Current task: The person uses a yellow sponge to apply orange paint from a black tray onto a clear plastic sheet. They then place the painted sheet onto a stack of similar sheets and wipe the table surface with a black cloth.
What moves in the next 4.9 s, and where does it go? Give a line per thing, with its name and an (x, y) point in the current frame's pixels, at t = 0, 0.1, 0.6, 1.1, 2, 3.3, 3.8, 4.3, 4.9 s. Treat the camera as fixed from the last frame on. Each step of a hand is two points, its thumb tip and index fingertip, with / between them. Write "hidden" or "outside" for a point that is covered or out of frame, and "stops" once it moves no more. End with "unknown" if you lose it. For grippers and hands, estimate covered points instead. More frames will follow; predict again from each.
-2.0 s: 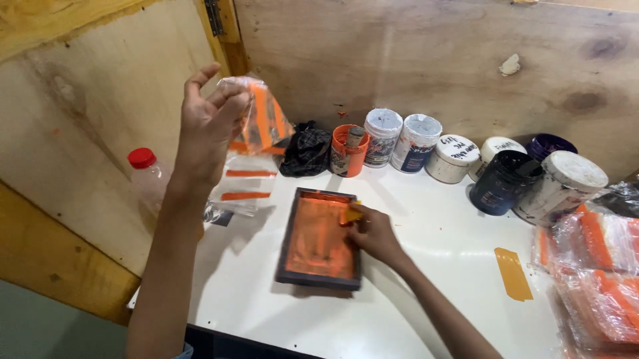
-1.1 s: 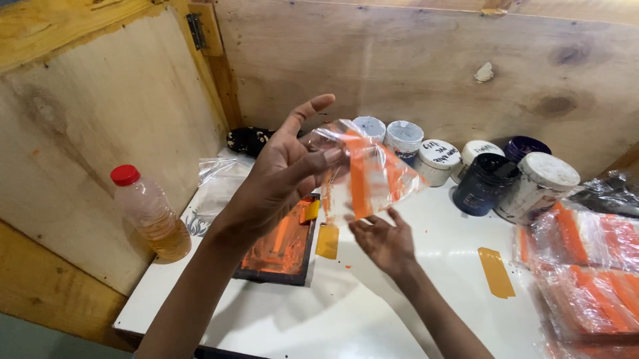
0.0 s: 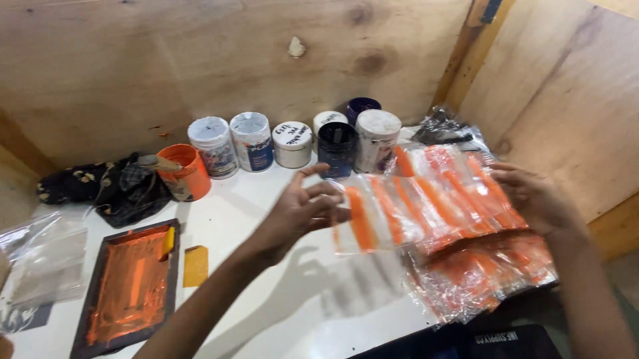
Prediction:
orange-striped plastic sheet: (424, 209) (457, 206) (480, 207) (480, 211) (468, 156) (421, 174) stops
black cloth with tan pattern: (78, 184) (78, 184) (78, 184) (78, 184) (78, 184) (78, 184) (97, 192) (41, 144) (247, 280)
left hand: (336, 199)/(326, 171) (370, 201)/(356, 179) (413, 205)/(398, 185) (412, 213)/(396, 188) (402, 159)/(379, 137) (212, 239)/(216, 230) (111, 205)/(92, 183) (17, 157)/outside (226, 290)/(218, 280)
right hand: (506, 179)/(495, 173) (528, 176)/(514, 165) (560, 179)/(552, 176) (561, 180)/(553, 174) (548, 135)/(543, 129) unknown

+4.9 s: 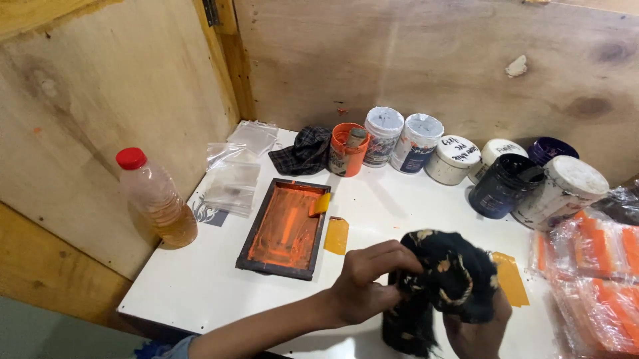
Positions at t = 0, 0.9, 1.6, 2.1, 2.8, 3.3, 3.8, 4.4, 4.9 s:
black cloth with tan pattern: (439, 284) (374, 226) (374, 249) (388, 238) (386, 208) (383, 239) (349, 218) (350, 227) (352, 250)
left hand: (410, 281)/(417, 271) (262, 185)/(269, 178) (247, 190)/(254, 180) (253, 186)/(259, 181) (263, 175)/(268, 172) stops
right hand: (449, 302)/(461, 255) (379, 234)/(367, 224) (385, 261)/(368, 241) (387, 247)/(381, 238) (381, 213)/(380, 208) (382, 255)/(382, 246) (352, 232)/(342, 223) (354, 233)/(345, 224) (346, 277)/(340, 255)

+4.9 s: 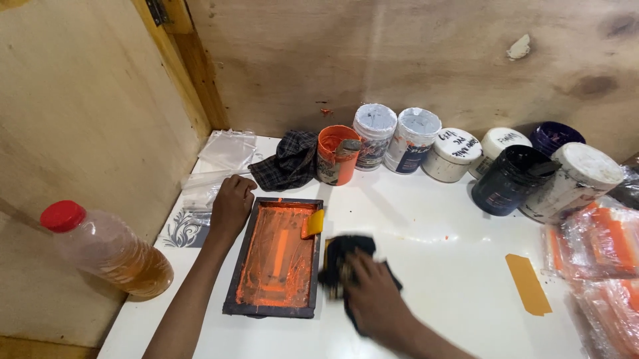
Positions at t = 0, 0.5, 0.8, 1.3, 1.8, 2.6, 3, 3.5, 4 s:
black cloth with tan pattern: (354, 269) (435, 220) (381, 296) (442, 225) (471, 232) (389, 281) (485, 323) (356, 273) (351, 266)
right hand: (352, 302)/(342, 278) (433, 240)/(428, 227) (391, 307)/(374, 299) (435, 238)/(425, 226) (462, 242)/(456, 237) (382, 300)/(369, 290) (481, 338)/(474, 319) (354, 293)/(336, 275) (345, 278)/(335, 281)

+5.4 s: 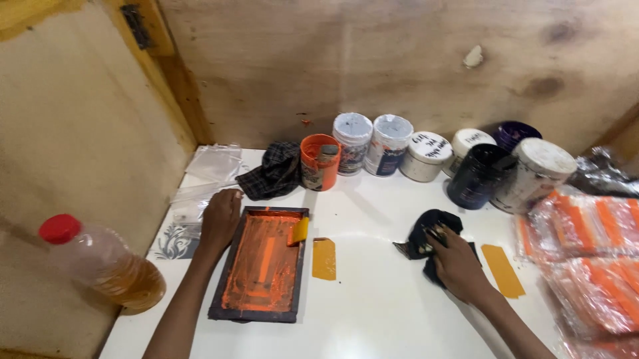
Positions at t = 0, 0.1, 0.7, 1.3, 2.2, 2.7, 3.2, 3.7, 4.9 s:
black cloth with tan pattern: (435, 242) (412, 236) (270, 158) (266, 162) stops
clear plastic sheet: hidden hidden hidden (202, 209) (218, 189) (214, 179) (204, 144) (192, 108) (246, 156)
left hand: (237, 193)/(241, 195) (237, 192)/(241, 193) (236, 186)/(230, 170) (255, 214)/(255, 221) (201, 181)/(193, 178) (202, 183)/(198, 187) (196, 196)/(195, 201) (199, 199)/(160, 172) (217, 163)/(262, 155)
right hand: (436, 254)/(424, 237) (421, 241)/(400, 225) (242, 173)/(240, 164) (209, 200)/(207, 197) (207, 159)/(204, 156) (211, 134)/(204, 135) (220, 96)/(217, 94) (205, 93)/(204, 90) (289, 179)/(270, 183)

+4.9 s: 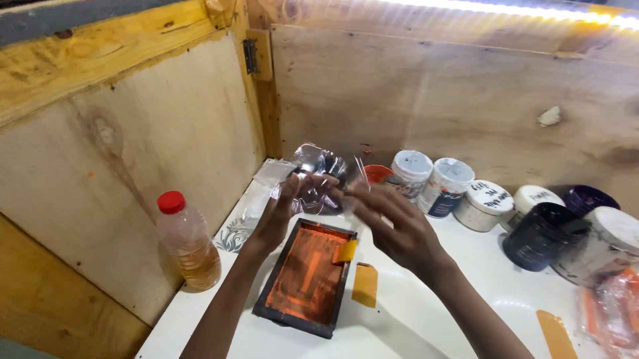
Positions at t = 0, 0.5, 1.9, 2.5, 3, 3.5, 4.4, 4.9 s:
clear plastic sheet: (321, 179) (383, 210) (454, 308) (458, 310) (460, 312) (461, 315) (456, 312) (459, 317)
left hand: (302, 182)/(335, 181) (372, 195)/(374, 185) (425, 296)/(430, 272) (432, 300)/(419, 271) (432, 302)/(419, 275) (436, 305)/(428, 279) (433, 299)/(421, 268) (334, 227)/(337, 212)
right hand: (363, 207)/(347, 208) (413, 269)/(420, 265) (457, 301)/(454, 281) (497, 297)/(503, 278) (501, 300)/(511, 284) (437, 311)/(438, 283) (485, 290)/(489, 269) (425, 313)/(416, 280)

